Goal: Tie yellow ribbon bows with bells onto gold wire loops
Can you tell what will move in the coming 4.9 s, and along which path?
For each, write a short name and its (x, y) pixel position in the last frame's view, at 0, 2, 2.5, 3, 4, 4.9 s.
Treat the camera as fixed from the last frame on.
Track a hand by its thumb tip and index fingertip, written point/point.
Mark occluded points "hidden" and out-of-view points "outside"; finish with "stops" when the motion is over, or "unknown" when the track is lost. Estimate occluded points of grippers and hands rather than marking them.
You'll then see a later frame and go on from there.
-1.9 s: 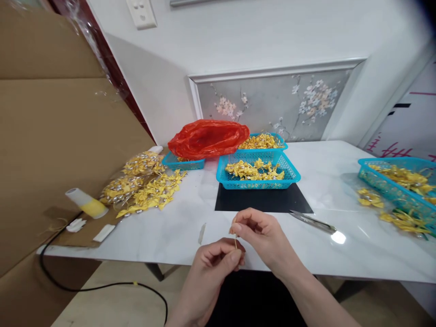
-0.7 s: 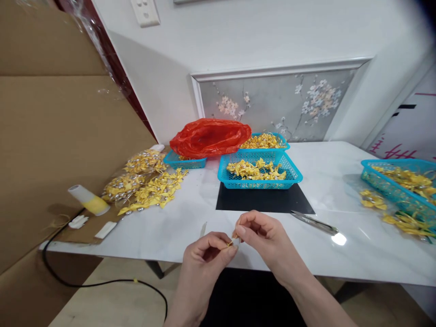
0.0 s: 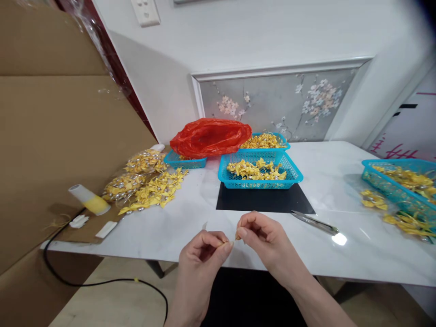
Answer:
yellow ribbon bow with silver bell: hidden hidden (266, 148) (292, 186) (267, 256) (273, 251)
left hand: (231, 242)/(221, 253) (267, 151)/(264, 152) (270, 144)/(266, 151) (279, 173)/(282, 185) (273, 249)/(270, 249) (279, 261)/(271, 241)

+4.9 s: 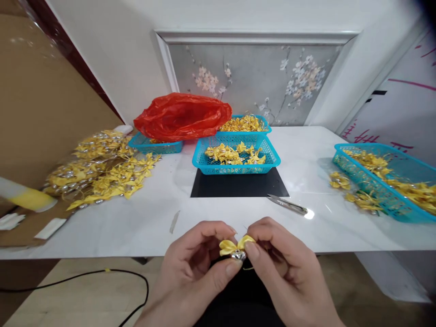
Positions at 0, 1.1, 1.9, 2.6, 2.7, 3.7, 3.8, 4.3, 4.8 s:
yellow ribbon bow with silver bell: (236, 249) (217, 230) (216, 221) (232, 231) (234, 233) (245, 242) (242, 239) (240, 236) (240, 237)
left hand: (242, 259)/(235, 238) (213, 232)/(209, 221) (203, 224)/(215, 213) (225, 229)/(223, 220) (227, 234)/(223, 222) (241, 243)/(249, 241) (237, 235)/(246, 237) (231, 227)/(241, 238) (232, 228)/(241, 244)
right hand: (250, 241)/(249, 261) (258, 235)/(248, 222) (245, 228)/(231, 230) (250, 227)/(237, 235) (251, 229)/(237, 238) (252, 243)/(241, 249) (250, 243)/(238, 247) (251, 243)/(245, 254) (252, 238)/(238, 243)

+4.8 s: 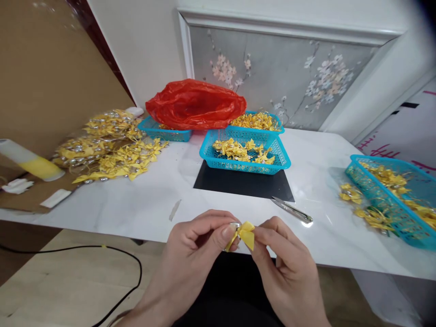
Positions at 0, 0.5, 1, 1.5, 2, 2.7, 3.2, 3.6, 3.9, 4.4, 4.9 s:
yellow ribbon bow with silver bell: (242, 234) (243, 234) (243, 234) (243, 235) (243, 235) (246, 240) (248, 249) (238, 233) (238, 234) (244, 255) (247, 257)
left hand: (235, 225)/(242, 242) (236, 226)/(245, 245) (236, 226)/(243, 247) (234, 227)/(244, 245) (237, 226)/(250, 235) (246, 248)/(251, 234) (249, 261)/(254, 248) (240, 240)/(247, 233) (242, 238)/(249, 236) (237, 239)/(242, 242) (253, 250)/(252, 235)
right hand: (254, 238)/(239, 240) (253, 241)/(238, 239) (252, 243)/(238, 241) (251, 242)/(238, 242) (248, 241)/(237, 241) (254, 244)/(240, 240) (255, 245)/(243, 247) (264, 238)/(249, 235) (250, 246)/(237, 258) (302, 258)/(295, 271) (286, 221)/(283, 233)

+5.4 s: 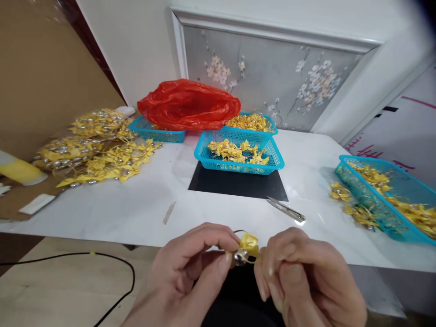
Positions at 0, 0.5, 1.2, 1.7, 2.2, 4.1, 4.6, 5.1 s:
yellow ribbon bow with silver bell: (245, 250) (238, 246) (235, 242) (237, 240) (239, 239) (243, 237) stops
thin gold wire loop: (251, 262) (251, 261) (243, 256) (245, 254) (245, 252) (248, 252) (249, 249) (241, 254)
left hand: (228, 253)/(238, 251) (234, 253)/(237, 247) (231, 250)/(231, 246) (234, 248)/(231, 248) (234, 245)/(234, 249) (235, 238)/(241, 243) (236, 242)/(249, 253) (234, 236)/(242, 242)

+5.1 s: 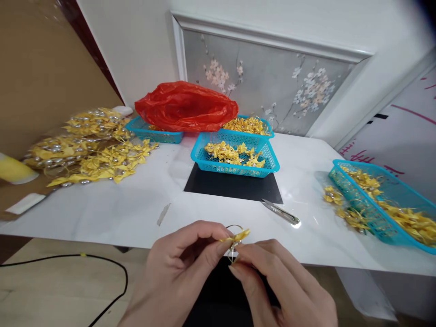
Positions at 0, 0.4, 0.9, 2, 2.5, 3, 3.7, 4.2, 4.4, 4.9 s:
yellow ribbon bow with silver bell: (236, 239) (235, 244) (241, 261) (237, 256) (237, 260) (230, 251) (213, 251) (218, 256) (221, 260) (228, 261)
thin gold wire loop: (233, 257) (224, 257) (224, 271) (227, 248) hidden hidden hidden (237, 248) (237, 243) hidden
left hand: (227, 238)/(234, 245) (229, 240)/(233, 253) (240, 248)/(240, 262) (234, 247)/(232, 257) (237, 260)/(233, 253) (222, 258)/(228, 228) (224, 254)/(226, 245) (220, 253)/(220, 256) (222, 256)/(220, 252) (222, 260)/(224, 245)
right hand: (244, 258)/(234, 258) (235, 253)/(240, 253) (240, 244)/(239, 249) (257, 219)/(262, 211) (241, 236)/(245, 258) (239, 235)/(240, 255) (238, 252)/(227, 240) (260, 250)/(250, 259) (256, 238)/(247, 245) (254, 217)/(251, 218)

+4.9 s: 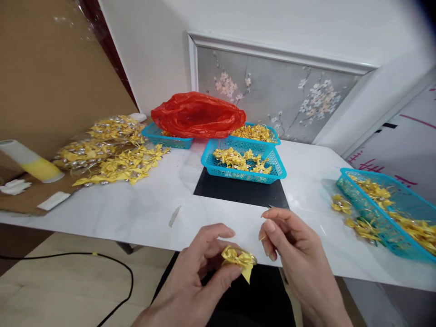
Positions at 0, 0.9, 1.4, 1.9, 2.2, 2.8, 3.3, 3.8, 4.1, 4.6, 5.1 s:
yellow ribbon bow with silver bell: (240, 261) (239, 251) (232, 247) (233, 250) (232, 252) (233, 256) (232, 254) (233, 255) (234, 253) (227, 239) (231, 253)
left hand: (234, 259)/(236, 245) (235, 254)/(246, 278) (243, 260)/(246, 268) (235, 251)/(232, 266) (233, 252)/(227, 272) (232, 253)/(227, 272) (233, 252)/(227, 272) (232, 252)/(228, 273) (237, 250)/(236, 269) (239, 253)/(240, 266) (229, 253)/(228, 273)
right hand: (264, 220)/(261, 220) (268, 244)/(259, 247) (245, 264)/(231, 275) (252, 252)/(244, 258) (252, 254)/(240, 259) (254, 248)/(240, 259) (251, 252)/(242, 265) (248, 255)/(245, 270) (246, 250)/(237, 261) (238, 255)/(223, 251) (254, 235)/(243, 246)

